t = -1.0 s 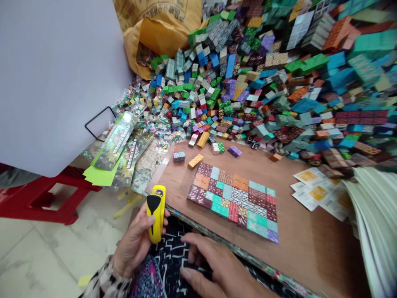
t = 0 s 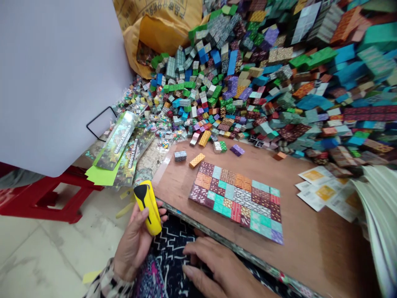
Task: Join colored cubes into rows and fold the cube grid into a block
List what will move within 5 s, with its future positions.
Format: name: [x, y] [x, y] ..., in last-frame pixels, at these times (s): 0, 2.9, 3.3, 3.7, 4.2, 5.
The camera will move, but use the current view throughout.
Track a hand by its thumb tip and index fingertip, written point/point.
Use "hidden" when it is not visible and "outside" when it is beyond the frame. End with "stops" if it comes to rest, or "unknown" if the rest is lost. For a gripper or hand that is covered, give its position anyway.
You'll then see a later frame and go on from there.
yellow and black stapler: [148, 207] [97, 143] stops
left hand: [150, 206]/[152, 197] [97, 148]/[86, 142] [116, 157]/[112, 144] [190, 199]/[193, 182] [207, 180]/[200, 161] [209, 176]/[202, 161]

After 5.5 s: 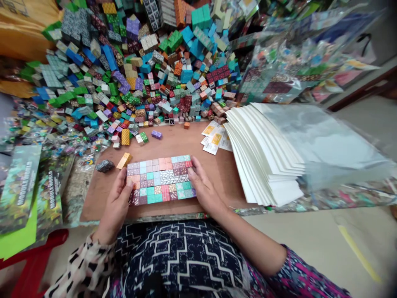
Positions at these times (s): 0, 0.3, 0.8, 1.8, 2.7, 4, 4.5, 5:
left hand: [132, 180]/[126, 165] [161, 199]/[157, 162] [166, 202]/[162, 167] [156, 205]/[155, 162] [165, 191]/[171, 175] [185, 192]/[205, 177] [186, 193]/[203, 176] [176, 192]/[185, 173]
right hand: [188, 171]/[191, 157] [166, 202]/[167, 160] [164, 211]/[161, 163] [183, 206]/[171, 158] [213, 196]/[209, 188] [210, 210]/[203, 195] [213, 210]/[204, 194] [222, 208]/[212, 194]

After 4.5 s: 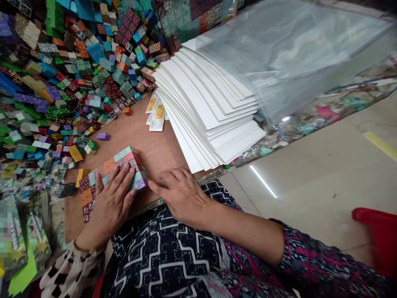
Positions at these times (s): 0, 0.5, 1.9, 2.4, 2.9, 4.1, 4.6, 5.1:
gray speckled cube piece: [67, 190] [67, 190] [69, 188] [75, 183] [82, 181] [87, 176] [89, 169] [88, 161]
yellow-orange cube row: [81, 176] [81, 176] [81, 176] [89, 170] [96, 164] [115, 148] [124, 142] [124, 142]
left hand: [132, 190]/[135, 168] [119, 194]/[118, 173] [71, 187]/[76, 183] [73, 180]/[77, 177] [85, 182]/[82, 173] [90, 177]/[91, 169] [90, 171]/[93, 165] [91, 162]/[92, 154]

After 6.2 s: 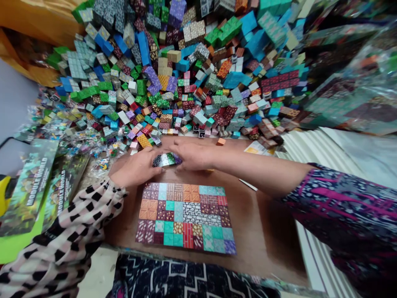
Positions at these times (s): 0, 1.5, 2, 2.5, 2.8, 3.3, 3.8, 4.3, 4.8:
gray speckled cube piece: [158, 161] [161, 166] [167, 164] stops
yellow-orange cube row: hidden [164, 156] [172, 156] stops
white and green cube piece: [167, 159] [180, 165] stops
small orange-brown cube: [221, 142] [221, 142] [217, 144] [214, 145] hidden hidden hidden hidden [193, 151]
black cube with white markings: [202, 134] [202, 134] [202, 134] [202, 134] [202, 134] [202, 133] [201, 133] [201, 133] [184, 154]
left hand: [161, 167]/[167, 150] [163, 171]/[164, 154] [170, 173]/[171, 152] [172, 172]/[174, 154] stops

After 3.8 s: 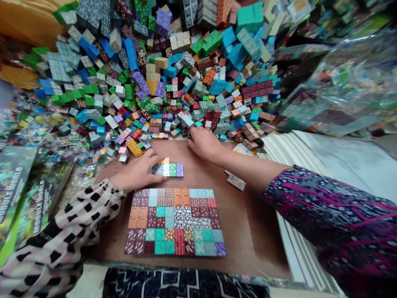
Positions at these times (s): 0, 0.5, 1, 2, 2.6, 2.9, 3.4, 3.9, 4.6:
black cube with white markings: [190, 137] [190, 137] [174, 157] [173, 160] stops
left hand: [165, 177]/[164, 159] [164, 176]/[165, 160] [163, 176]/[167, 159] [164, 176]/[166, 158] [163, 176]/[166, 158] [163, 177]/[168, 157] [161, 178]/[166, 154] [155, 177]/[160, 154] [132, 208]/[125, 186]
right hand: [192, 139]/[191, 136] [191, 140]/[191, 137] [183, 159]/[182, 158] [180, 165]/[170, 162] [181, 175]/[167, 159] [179, 178]/[166, 159] [176, 179]/[167, 158] [178, 178]/[173, 160] [223, 207]/[220, 184]

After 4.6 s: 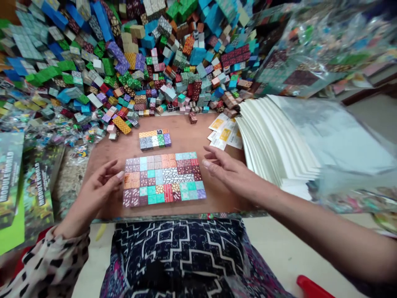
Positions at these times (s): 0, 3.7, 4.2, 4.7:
large multicolored cube grid: [164, 179] [164, 178] [164, 174] [166, 158]
right hand: [203, 161]/[202, 147] [181, 184]/[179, 179] [180, 182]/[178, 174] [183, 165]/[182, 146]

